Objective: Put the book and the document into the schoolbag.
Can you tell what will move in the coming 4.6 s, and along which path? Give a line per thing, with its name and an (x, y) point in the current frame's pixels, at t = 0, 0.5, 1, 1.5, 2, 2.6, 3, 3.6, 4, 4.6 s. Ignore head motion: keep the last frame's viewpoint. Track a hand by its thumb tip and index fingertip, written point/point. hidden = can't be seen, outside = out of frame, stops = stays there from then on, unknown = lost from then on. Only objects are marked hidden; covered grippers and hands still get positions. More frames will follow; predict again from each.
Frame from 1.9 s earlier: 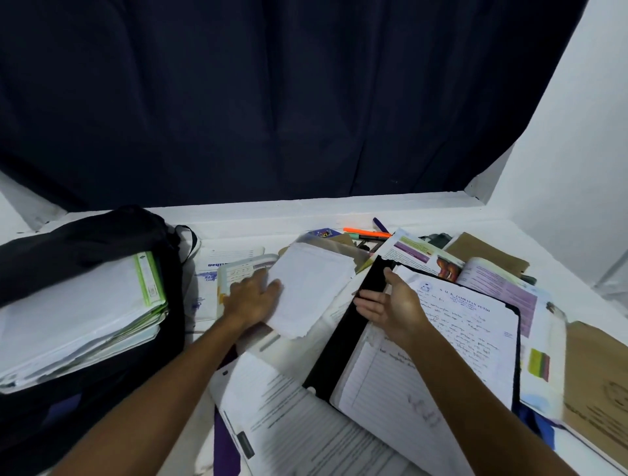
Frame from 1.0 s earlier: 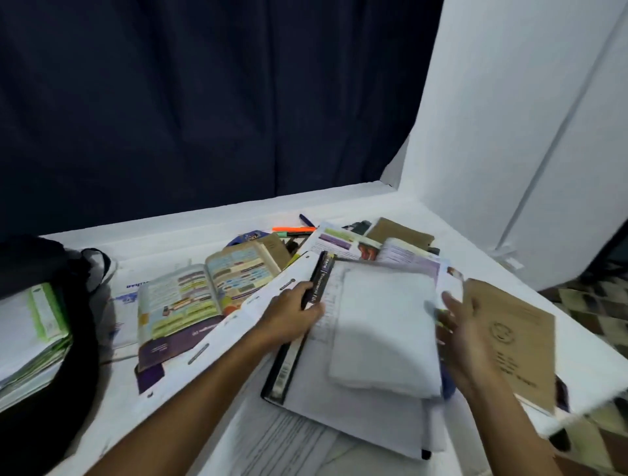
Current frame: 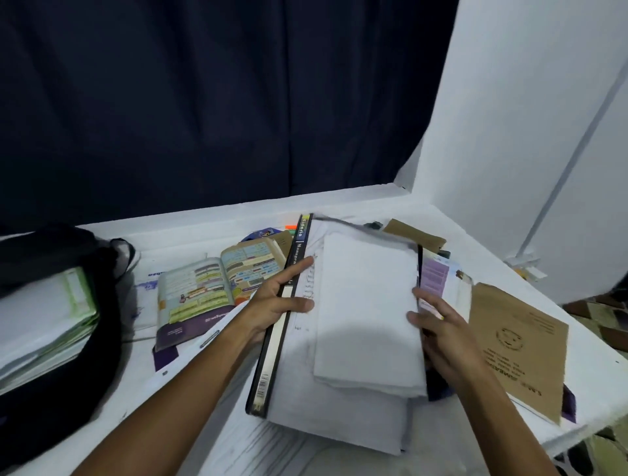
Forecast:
clear document folder with black spine: (343, 329) (136, 326) outside outside outside (68, 267) (47, 300) outside (29, 358) outside
left hand: (316, 310)/(315, 262) (55, 357)/(45, 308) outside outside outside outside outside outside outside outside
right hand: (407, 317)/(408, 292) (206, 320)/(185, 299) (23, 425)/outside (49, 448)/(3, 434) (47, 394)/(23, 341) (74, 306)/(115, 254) (114, 274)/(188, 250) (54, 340)/(62, 319) (110, 317)/(88, 302) (21, 355)/(54, 322)

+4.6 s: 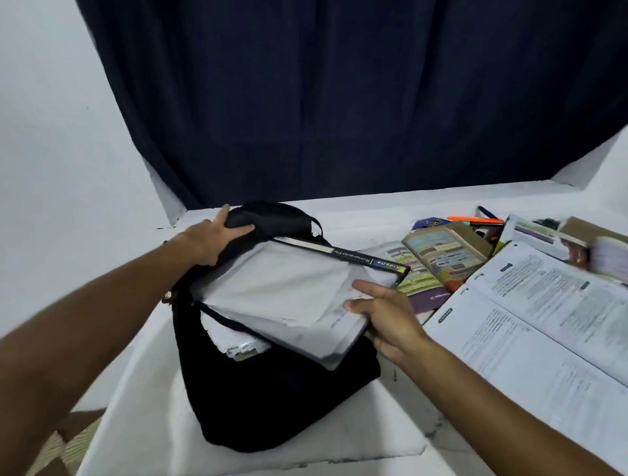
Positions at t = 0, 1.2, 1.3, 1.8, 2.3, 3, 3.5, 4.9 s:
clear document folder with black spine: (294, 297) (281, 292) stops
OMG Modul workbook: (540, 334) (540, 334) (540, 334) (566, 342) (602, 345) (568, 390) (558, 392) (324, 309)
left hand: (211, 252)/(253, 223) (419, 302)/(423, 269) (442, 319)/(431, 285) (455, 339)/(435, 330) (430, 328)/(439, 340) (407, 311)/(410, 322) (445, 361)/(425, 335) (252, 317)/(221, 295)
right hand: (342, 308)/(347, 284) (503, 281)/(490, 277) (573, 289)/(560, 289) outside outside (578, 324)/(546, 311) (573, 356)/(559, 345) (353, 289)/(327, 263)

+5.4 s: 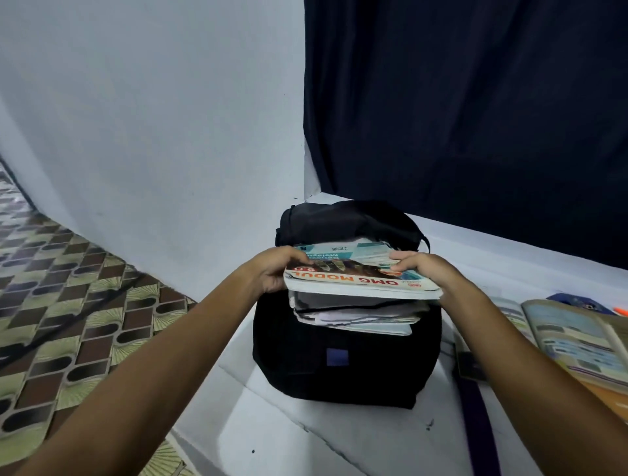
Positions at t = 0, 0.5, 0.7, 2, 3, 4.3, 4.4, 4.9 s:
OMG Modul workbook: (358, 270) (341, 281) (345, 280) (360, 257) stops
left hand: (310, 268)/(315, 269) (330, 241)/(334, 211) (336, 247)/(362, 225) (543, 343)/(546, 295) outside outside outside outside/(618, 279)
right hand: (391, 273)/(384, 259) (339, 316)/(339, 273) (336, 329)/(335, 286) (611, 347)/(595, 336) outside outside outside outside

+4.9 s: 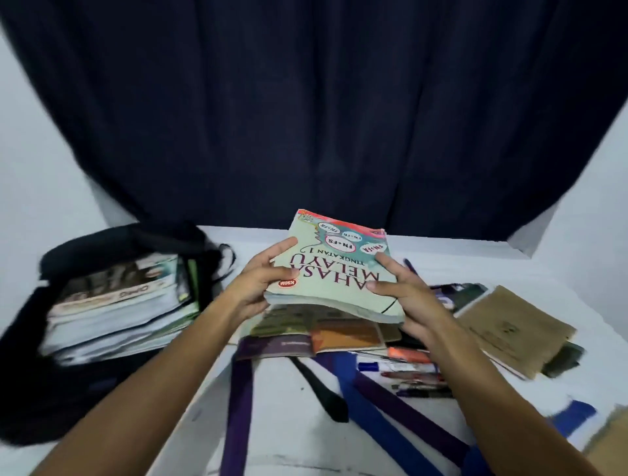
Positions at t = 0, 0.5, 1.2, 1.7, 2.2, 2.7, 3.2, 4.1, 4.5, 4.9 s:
Bahasa Melayu textbook: (337, 265) (93, 313) (109, 284) (96, 287) (113, 276) stops
small Matematik book: (312, 332) (312, 332) (312, 332) (312, 332) (312, 332) (312, 332) (308, 314) (282, 312) (252, 282) (103, 294)
left hand: (303, 285)/(301, 245) (41, 349)/(61, 313) (65, 300)/(75, 275) (111, 269)/(143, 231) (94, 247)/(142, 220) (253, 282)/(256, 252) (280, 311)/(252, 294) (265, 327)/(270, 302) (228, 298)/(230, 270) (72, 311)/(86, 294)
right hand: (363, 290)/(370, 255) (139, 316)/(144, 284) (153, 271)/(158, 254) (77, 330)/(97, 301) (101, 297)/(104, 279) (277, 281)/(279, 278) (360, 316)/(369, 298) (306, 324)/(299, 316) (276, 290)/(273, 275) (136, 293)/(133, 281)

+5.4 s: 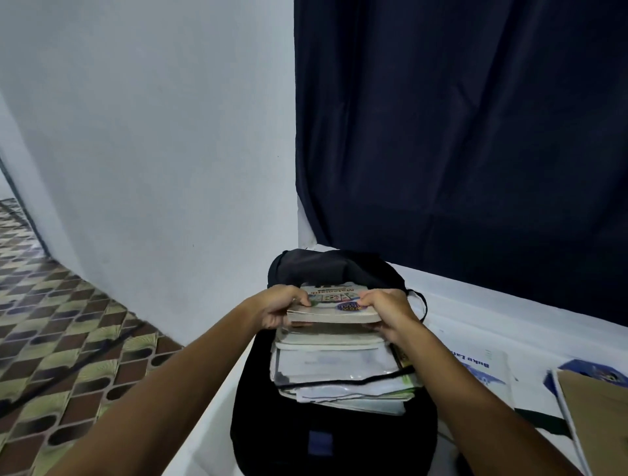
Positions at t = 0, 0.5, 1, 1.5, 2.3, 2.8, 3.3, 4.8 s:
small Matematik book: (332, 304) (328, 316) (325, 295) (351, 310) stops
brown exercise book: (599, 422) (599, 422) (599, 422) (599, 422) (623, 447) outside outside outside
left hand: (308, 309)/(315, 309) (312, 285)/(338, 265) (307, 253)/(350, 249) (391, 305)/(415, 267) (617, 464)/(585, 422) (621, 462)/(588, 389) outside/(616, 426) unknown
right hand: (360, 303)/(355, 295) (313, 358)/(313, 323) (316, 311)/(315, 292) (416, 329)/(411, 323) outside outside outside unknown

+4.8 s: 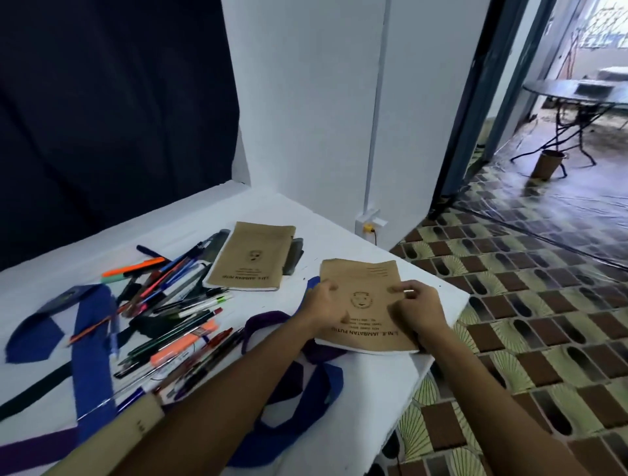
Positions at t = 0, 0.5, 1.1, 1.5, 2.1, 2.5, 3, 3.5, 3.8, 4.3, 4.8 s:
brown exercise book: (363, 304) (295, 269) outside outside outside outside outside hidden hidden hidden hidden
brown exercise book: (253, 256) (253, 256) (253, 256) (253, 256) (256, 252) (253, 245) (207, 234) outside outside outside outside
left hand: (348, 319)/(336, 285) (265, 299)/(248, 251) outside outside (235, 276)/(224, 260) (239, 274)/(222, 262) (156, 276)/(148, 254) outside outside outside outside/(34, 457)
right hand: (398, 310)/(391, 293) (326, 262)/(311, 238) (83, 452)/outside (97, 430)/(70, 453) (284, 265)/(279, 264) (263, 258)/(258, 252) (240, 258)/(232, 233) (132, 407)/(86, 454) (20, 414)/outside (9, 422)/outside (66, 395)/(51, 379)

